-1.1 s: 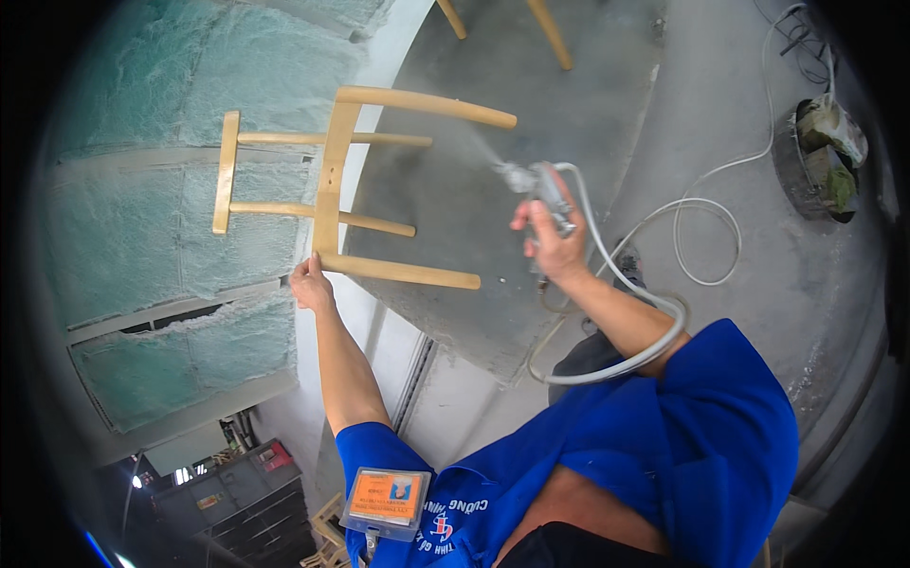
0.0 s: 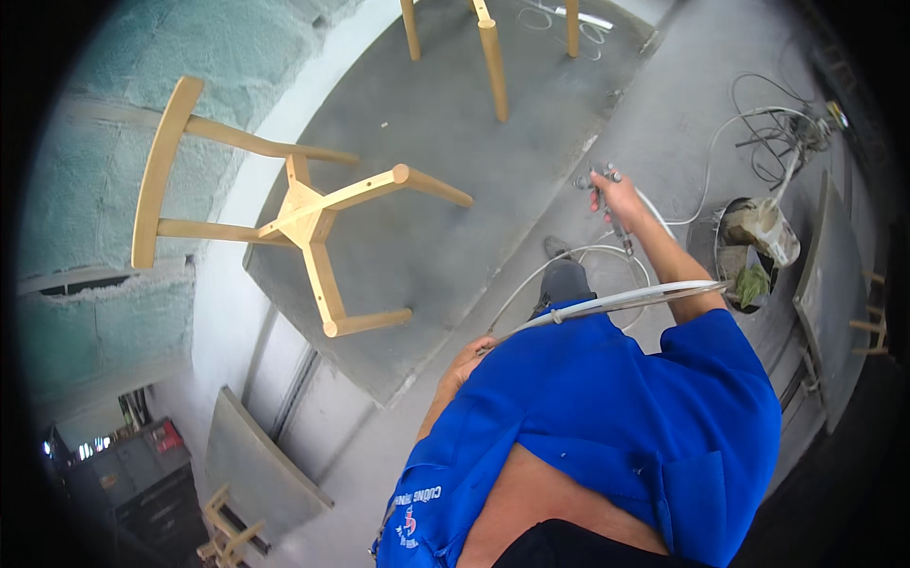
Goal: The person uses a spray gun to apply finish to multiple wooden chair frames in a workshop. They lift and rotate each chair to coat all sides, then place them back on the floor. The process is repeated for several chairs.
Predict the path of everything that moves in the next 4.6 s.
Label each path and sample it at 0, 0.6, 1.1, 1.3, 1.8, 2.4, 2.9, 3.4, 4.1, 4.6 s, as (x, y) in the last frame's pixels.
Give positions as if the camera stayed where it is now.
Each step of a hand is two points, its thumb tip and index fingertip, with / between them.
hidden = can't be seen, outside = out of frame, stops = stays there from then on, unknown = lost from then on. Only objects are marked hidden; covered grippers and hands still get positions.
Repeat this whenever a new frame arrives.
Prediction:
silver spray gun: (600, 186) (559, 73) (410, 35) (402, 56) (536, 96) (563, 230) (539, 283) (494, 265) (397, 461) (371, 397)
white spray hose: (604, 302) (647, 216) (598, 183) (581, 194) (631, 276) (586, 369) (562, 427) (569, 412) (450, 519) (442, 477)
left hand: (500, 349)/(502, 352) (519, 322)/(520, 314) (528, 329)/(525, 327) (522, 324)/(520, 325) (531, 345)/(524, 339) (476, 395)/(473, 392) (466, 436)/(466, 438) (465, 440)/(466, 443) (398, 457)/(395, 454) (377, 463)/(376, 460)
right hand: (590, 174)/(589, 180) (546, 69)/(540, 78) (407, 31)/(401, 51) (385, 56)/(388, 68) (549, 94)/(519, 97) (565, 228)/(551, 222) (548, 283)/(519, 267) (484, 269)/(487, 268) (403, 463)/(389, 453) (374, 406)/(360, 383)

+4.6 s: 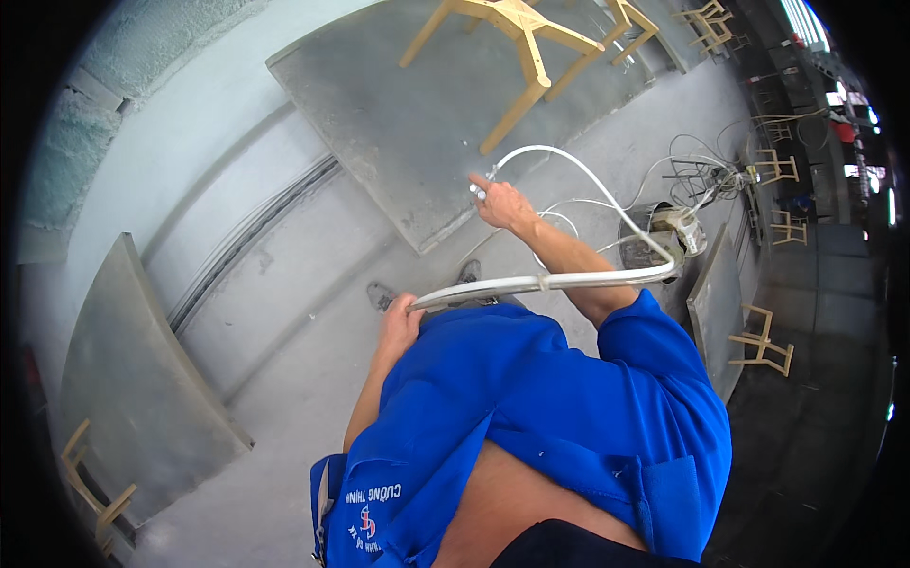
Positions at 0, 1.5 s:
silver spray gun: (481, 187) (585, 137)
white spray hose: (562, 281) (628, 242)
left hand: (419, 309)/(417, 307) (518, 249)/(512, 247)
right hand: (480, 199)/(470, 171) (581, 146)/(578, 122)

